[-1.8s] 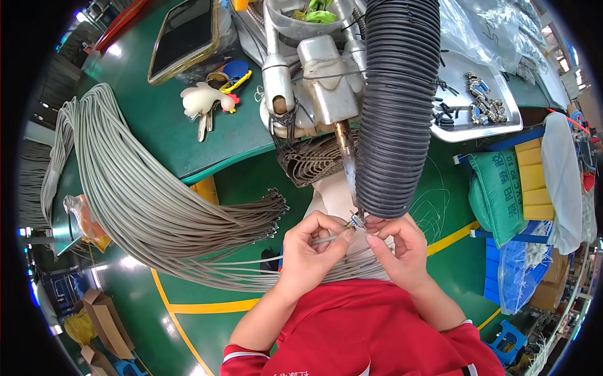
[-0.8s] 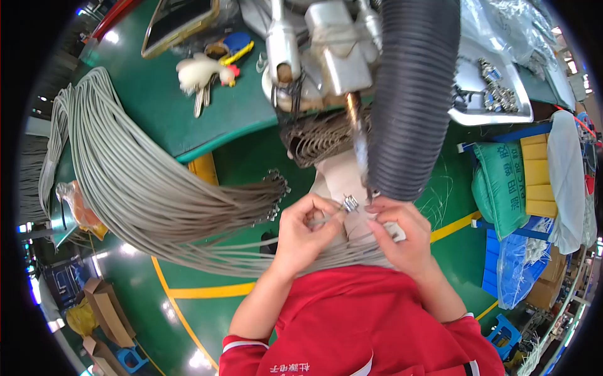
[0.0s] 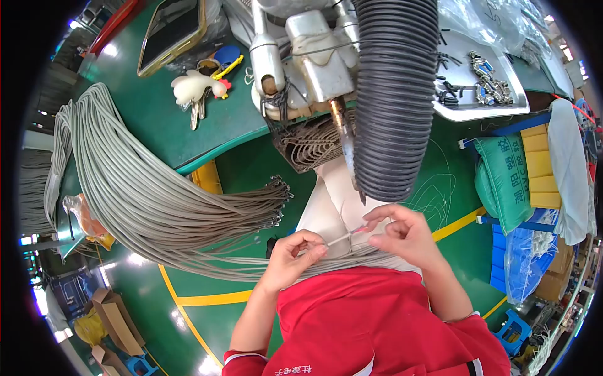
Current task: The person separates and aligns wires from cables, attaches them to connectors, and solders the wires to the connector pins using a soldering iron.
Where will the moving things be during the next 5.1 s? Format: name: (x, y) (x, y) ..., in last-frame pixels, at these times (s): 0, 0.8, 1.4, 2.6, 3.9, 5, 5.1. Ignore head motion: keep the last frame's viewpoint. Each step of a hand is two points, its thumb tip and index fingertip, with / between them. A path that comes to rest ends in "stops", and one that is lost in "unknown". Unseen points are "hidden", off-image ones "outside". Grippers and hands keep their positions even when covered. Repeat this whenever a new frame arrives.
left hand: (322, 249)/(322, 245) (349, 242)/(359, 240) (349, 242)/(355, 239) (343, 249)/(347, 247) (340, 237)/(340, 231) stops
right hand: (372, 235)/(371, 224) (374, 220)/(374, 220) (358, 239)/(358, 233) (363, 241)/(358, 233) (357, 230)/(356, 224) stops

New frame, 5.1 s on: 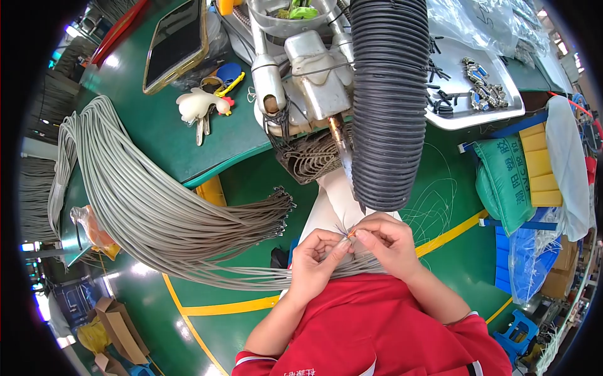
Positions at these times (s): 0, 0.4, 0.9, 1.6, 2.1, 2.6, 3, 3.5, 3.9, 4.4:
metal and blue D-sub connector: hidden hidden hidden hidden hidden hidden (374, 228) (363, 234) stops
left hand: (345, 246)/(342, 241) (346, 246)/(346, 241) (353, 242)/(350, 241) (346, 242)/(345, 242) (341, 239)/(339, 240) (343, 241)/(342, 241) (351, 246)/(353, 242) (351, 244)/(357, 241) (352, 246)/(355, 241) (350, 246)/(351, 240)
right hand: (360, 237)/(357, 230) (358, 238)/(360, 232) (357, 239)/(360, 236) (358, 244)/(359, 244) (488, 72)/(490, 68) (476, 89)/(475, 77) (382, 225)/(370, 222) (372, 232)/(360, 230) stops

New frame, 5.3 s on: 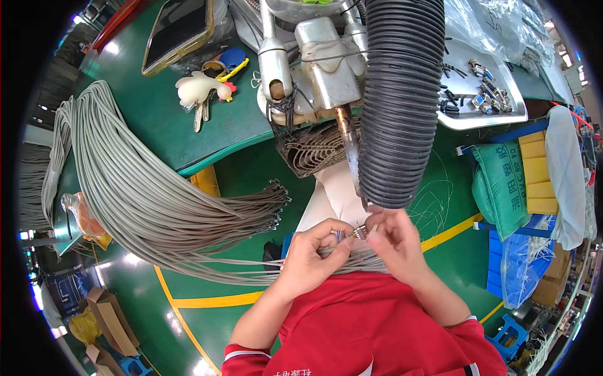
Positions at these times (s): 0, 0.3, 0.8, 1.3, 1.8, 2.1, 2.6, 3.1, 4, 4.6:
grey multi-wire cable: (330, 245) (330, 239) (335, 233) (335, 232) (335, 231) (333, 231) (332, 229) (330, 226) (329, 248) (335, 249)
metal and blue D-sub connector: (360, 232) (362, 222) (366, 214) (368, 213) (371, 211) (368, 209) (366, 207) (364, 205) (360, 255) (360, 259)
left hand: (346, 242)/(350, 235) (348, 235)/(352, 227) (355, 226)/(359, 218) unknown
right hand: (377, 226)/(369, 217) (398, 229)/(387, 221) (378, 236)/(389, 236) (383, 234)/(392, 233) (380, 230)/(388, 227) (377, 226)/(387, 225) (376, 220)/(384, 219) (372, 218)/(379, 214) (360, 254)/(361, 245) (356, 246)/(357, 237)

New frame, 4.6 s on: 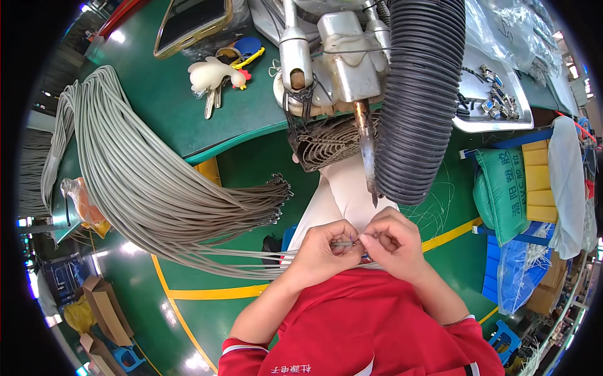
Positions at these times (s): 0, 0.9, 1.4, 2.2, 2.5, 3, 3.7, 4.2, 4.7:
grey multi-wire cable: (341, 244) (342, 244) (338, 243) (335, 237) (335, 236) (333, 235) stops
metal and blue D-sub connector: (366, 256) (376, 246) (374, 243) (369, 229) (369, 222) stops
left hand: (359, 250)/(358, 247) (363, 242)/(359, 237) (358, 239)/(355, 234) (353, 230)/(349, 227) (354, 235)/(350, 229) (351, 235)/(348, 230) (352, 235)/(348, 231) (350, 234)/(346, 230) (350, 233)/(343, 230)
right hand: (362, 242)/(363, 233) (373, 233)/(375, 228) (373, 235)/(374, 230) (378, 224)/(369, 222) (378, 227)/(371, 212) (375, 229)/(369, 214) (376, 228)/(369, 214) (374, 230)/(367, 215) (393, 212)/(381, 210)

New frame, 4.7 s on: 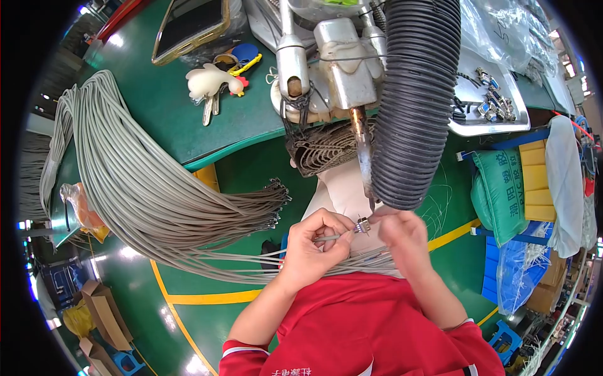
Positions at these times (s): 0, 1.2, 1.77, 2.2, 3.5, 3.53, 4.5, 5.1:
grey multi-wire cable: (328, 239) (340, 229) (340, 228) (339, 228) (339, 231) (339, 232) (333, 239) (339, 241)
metal and blue D-sub connector: (363, 226) (375, 213) (375, 211) (374, 210) (372, 220) (372, 219) (368, 228) (377, 235)
left hand: (347, 238)/(340, 235) (363, 223)/(357, 221) (365, 222)/(357, 220) (363, 222)/(355, 218) (352, 235)/(352, 228) (352, 237)/(353, 228) (348, 241)/(348, 234) (357, 244)/(357, 238)
right hand: (390, 216)/(378, 214) (388, 231)/(399, 231) (385, 231)/(396, 231) (384, 228)/(394, 226) (387, 228)/(396, 229) (387, 230)/(395, 230) (458, 88)/(458, 82) (383, 231)/(387, 224)

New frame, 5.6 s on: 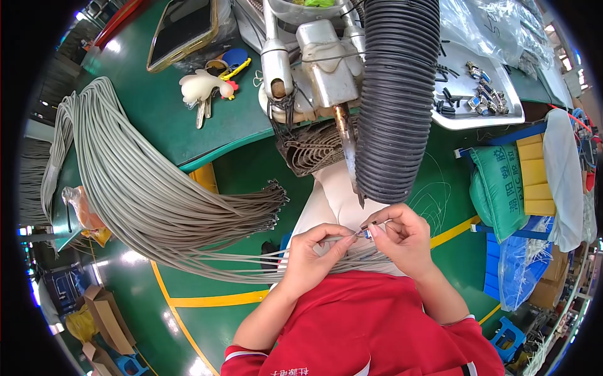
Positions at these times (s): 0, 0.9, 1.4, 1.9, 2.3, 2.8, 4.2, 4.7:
grey multi-wire cable: (331, 239) (331, 249) (326, 239) (325, 229) (327, 226) (326, 228) hidden hidden
metal and blue D-sub connector: (367, 234) (361, 239) (356, 220) (356, 207) (360, 202) (358, 206) hidden hidden
black heat-shrink sleeve: (364, 228) (356, 239) (348, 223) (349, 211) (353, 208) (350, 210) hidden hidden
left hand: (349, 241)/(348, 235) (348, 252)/(345, 250) (345, 234)/(338, 230) (345, 223)/(338, 220) (346, 221)/(340, 216) (347, 222)/(340, 218) (348, 247)/(355, 245) (346, 244)/(355, 239)
right hand: (373, 230)/(376, 224) (361, 232)/(358, 229) (389, 226)/(384, 221) (370, 229)/(378, 226) (375, 223)/(385, 222) (370, 225)/(382, 223) (362, 237)/(364, 235) (362, 238)/(361, 231)

